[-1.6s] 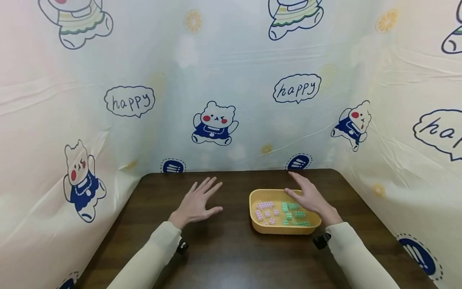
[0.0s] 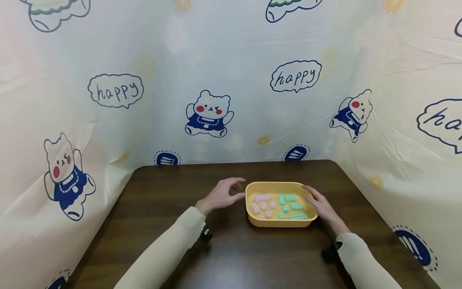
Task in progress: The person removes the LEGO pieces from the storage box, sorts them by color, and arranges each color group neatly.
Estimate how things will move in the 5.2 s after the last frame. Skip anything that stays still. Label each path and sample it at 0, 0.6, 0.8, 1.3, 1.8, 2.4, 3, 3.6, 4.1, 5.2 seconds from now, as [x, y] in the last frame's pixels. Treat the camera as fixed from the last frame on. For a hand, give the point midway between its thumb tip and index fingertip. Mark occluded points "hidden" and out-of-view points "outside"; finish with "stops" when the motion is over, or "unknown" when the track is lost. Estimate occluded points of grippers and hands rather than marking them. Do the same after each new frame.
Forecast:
pink 2x4 brick: [255, 208] [255, 208] [255, 208] [255, 208] [255, 210] [256, 210] [259, 208] [257, 193] [229, 194] [207, 204]
left hand: [239, 188] [256, 199] [254, 201] [254, 206] [249, 207] [251, 210] [253, 208] [252, 196] [223, 196] [201, 206]

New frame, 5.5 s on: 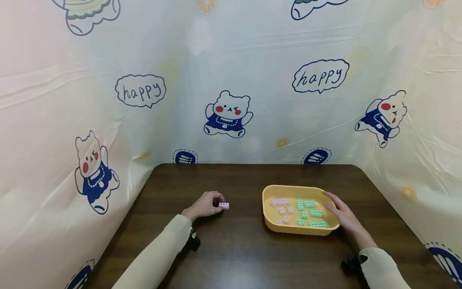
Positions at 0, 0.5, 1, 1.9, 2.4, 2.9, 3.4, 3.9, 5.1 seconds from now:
small square pink brick: [282, 210] [282, 210] [282, 210] [282, 210] [283, 208] [284, 205] [286, 202] [239, 187] [216, 194]
left hand: [217, 207] [242, 195] [278, 200] [279, 207] [279, 207] [279, 211] [276, 200] [235, 188] [211, 195]

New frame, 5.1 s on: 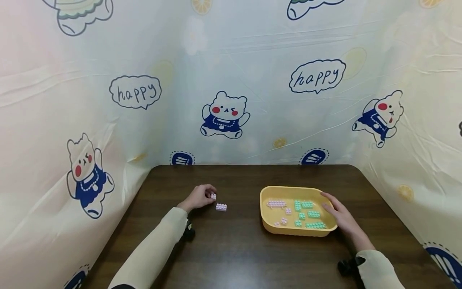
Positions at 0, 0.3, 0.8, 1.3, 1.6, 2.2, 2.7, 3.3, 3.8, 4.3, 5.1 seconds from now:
small square pink brick: [288, 211] [288, 211] [288, 211] [288, 211] [288, 211] [288, 211] [289, 212] [286, 202] [249, 185] [227, 193] [223, 196]
left hand: [208, 197] [207, 199] [207, 197] [246, 186] [279, 193] [283, 205] [281, 211] [280, 205] [243, 189] [222, 195] [217, 198]

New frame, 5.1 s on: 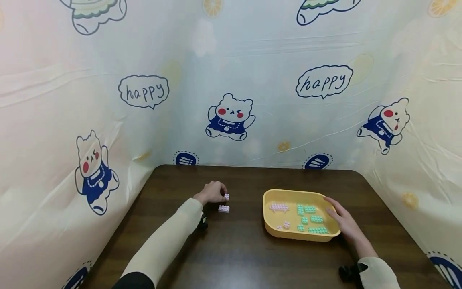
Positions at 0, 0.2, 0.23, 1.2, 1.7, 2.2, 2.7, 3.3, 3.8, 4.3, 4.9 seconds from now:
long pink brick: [279, 207] [279, 207] [279, 207] [279, 207] [279, 207] [279, 207] [279, 207] [283, 208] [285, 208] [286, 197] [249, 189]
left hand: [220, 199] [221, 199] [221, 199] [258, 187] [280, 201] [270, 203] [273, 203] [275, 204] [276, 206] [274, 199] [239, 192]

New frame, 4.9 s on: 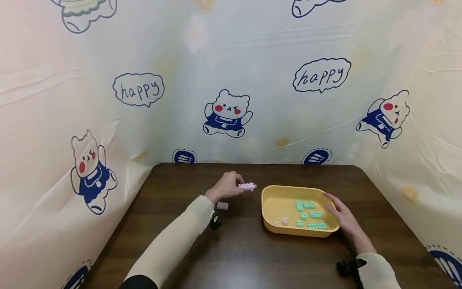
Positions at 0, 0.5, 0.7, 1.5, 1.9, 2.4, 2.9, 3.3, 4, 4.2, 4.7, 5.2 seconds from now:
long pink brick: [247, 186] [245, 195] [245, 196] stops
small square pink brick: [284, 221] [284, 221] [284, 221] [284, 221] [284, 221] [284, 221] [284, 221] [284, 221] [287, 221] [287, 220] [288, 218] [271, 195]
left hand: [237, 189] [234, 196] [235, 197] [233, 199] [233, 198] [258, 186] [283, 206] [283, 216] [279, 222] [279, 222] [280, 219] [267, 198]

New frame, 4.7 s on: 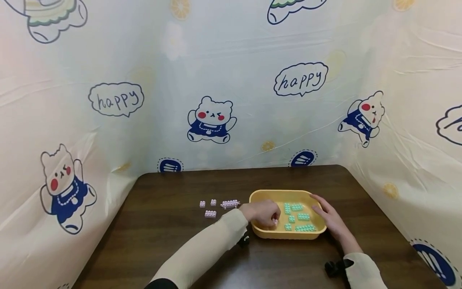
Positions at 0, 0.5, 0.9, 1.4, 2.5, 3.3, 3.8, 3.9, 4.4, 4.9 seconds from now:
small square pink brick: [275, 222] [257, 200] [223, 204] [197, 222] [195, 224] stops
left hand: [268, 224] [253, 203] [219, 208] [193, 225] [190, 228] [190, 227] [213, 205] [226, 203] [260, 211] [260, 223]

